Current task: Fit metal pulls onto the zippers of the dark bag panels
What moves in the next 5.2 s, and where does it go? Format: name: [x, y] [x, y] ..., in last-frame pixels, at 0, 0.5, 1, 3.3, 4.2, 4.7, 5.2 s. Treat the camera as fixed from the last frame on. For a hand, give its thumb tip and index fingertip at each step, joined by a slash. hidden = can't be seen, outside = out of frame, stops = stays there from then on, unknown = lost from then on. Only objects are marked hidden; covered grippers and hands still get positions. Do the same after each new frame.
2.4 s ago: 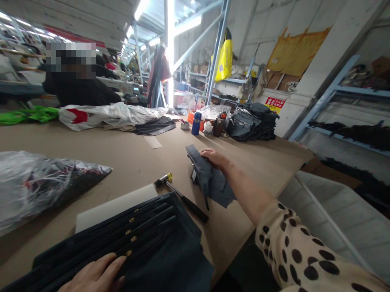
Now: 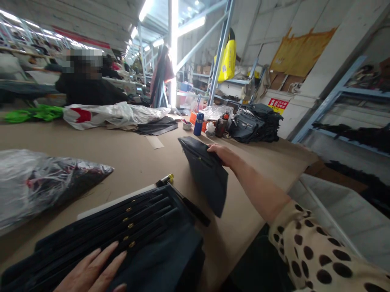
dark zippered bag panel: [206, 173] [179, 224] outside hidden outside stops
handful of metal zipper pulls: hidden hidden hidden outside outside [60, 257] [60, 268]
right hand: [202, 154]/[200, 154] outside/[169, 287] [157, 242]/[168, 240] unknown

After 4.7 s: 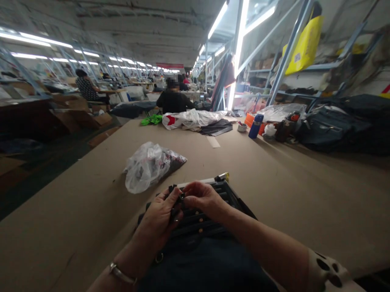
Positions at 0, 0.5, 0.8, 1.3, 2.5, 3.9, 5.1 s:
handful of metal zipper pulls: [177, 205] [173, 211] [179, 191] [189, 179] [189, 182] [188, 187] [186, 190]
small metal zipper pull: hidden hidden [188, 181] [196, 182] [199, 185] hidden hidden
left hand: [182, 188]/[182, 192] [177, 194]/[177, 198] [185, 184]/[186, 186] [199, 183]/[193, 186] [193, 187]/[189, 190] [195, 192]/[191, 196] [197, 191]/[193, 197]
right hand: [183, 201]/[183, 195] [187, 192]/[188, 190] [190, 180]/[191, 179] [198, 183]/[195, 184] [204, 185]/[201, 186] [202, 191]/[199, 191] [196, 190]/[195, 194]

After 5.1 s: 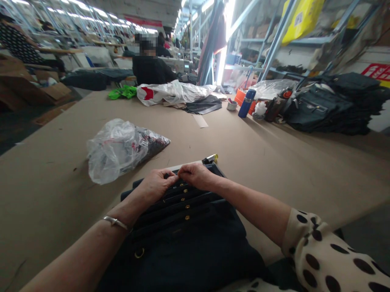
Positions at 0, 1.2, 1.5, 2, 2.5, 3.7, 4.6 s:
handful of metal zipper pulls: [167, 177] [170, 181] [167, 182] [163, 181] [170, 184] [162, 189] [171, 197]
left hand: [181, 177]/[177, 184] [179, 184]/[173, 189] [175, 184]/[169, 190] [177, 178]/[173, 185] [183, 186]/[178, 193] [177, 188]/[175, 191] [182, 197]/[178, 204]
right hand: [181, 176]/[179, 180] [186, 183]/[184, 185] [186, 183]/[184, 184] [173, 187]/[173, 180] [186, 188]/[185, 188] [182, 190]/[181, 191] [188, 196]/[182, 198]

